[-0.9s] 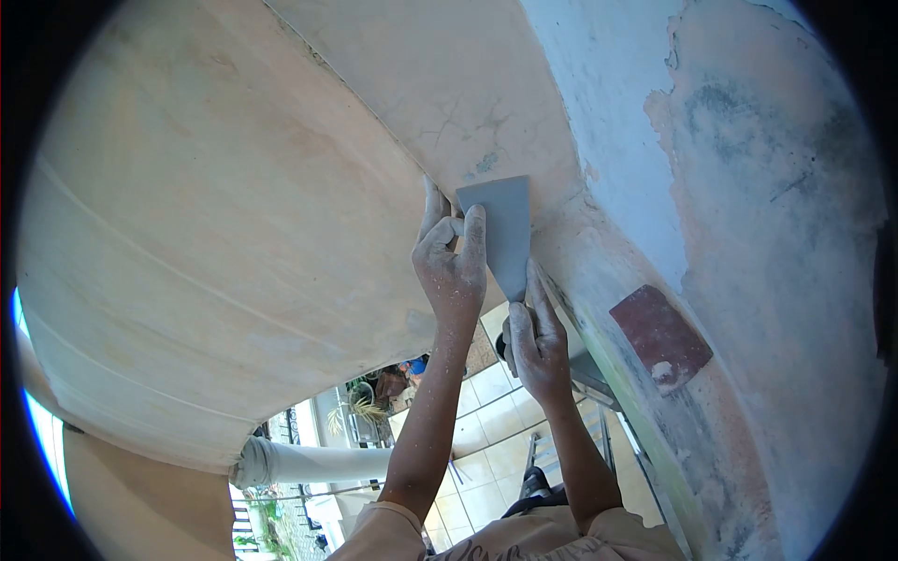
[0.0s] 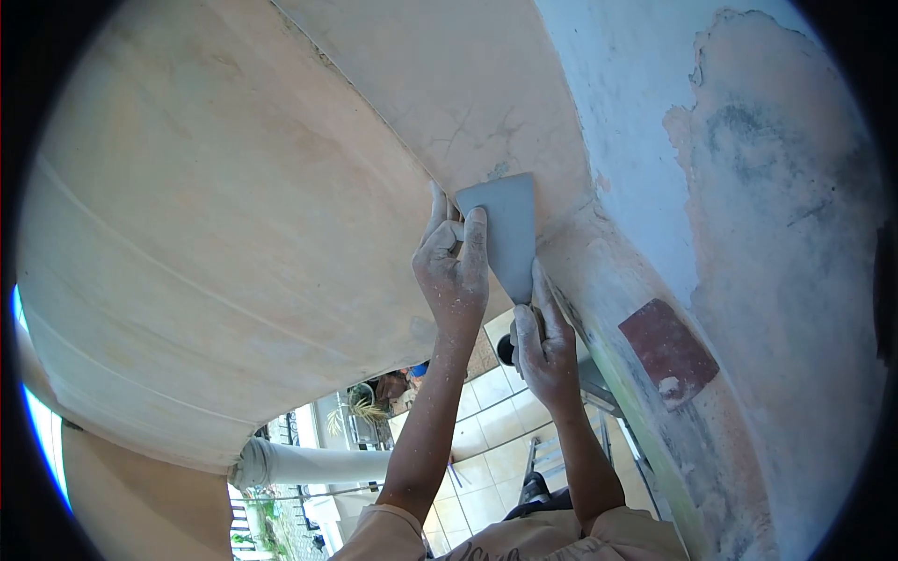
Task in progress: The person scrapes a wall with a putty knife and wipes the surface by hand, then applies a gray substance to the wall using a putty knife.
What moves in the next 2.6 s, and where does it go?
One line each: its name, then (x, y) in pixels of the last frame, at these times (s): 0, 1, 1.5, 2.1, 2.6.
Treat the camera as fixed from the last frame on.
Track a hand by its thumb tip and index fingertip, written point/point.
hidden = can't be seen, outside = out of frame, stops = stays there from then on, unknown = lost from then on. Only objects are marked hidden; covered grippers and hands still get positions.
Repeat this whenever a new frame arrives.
left hand: (478, 217)/(481, 251) (484, 220)/(485, 250) (478, 214)/(452, 205) (491, 208)/(427, 172) (491, 203)/(427, 169)

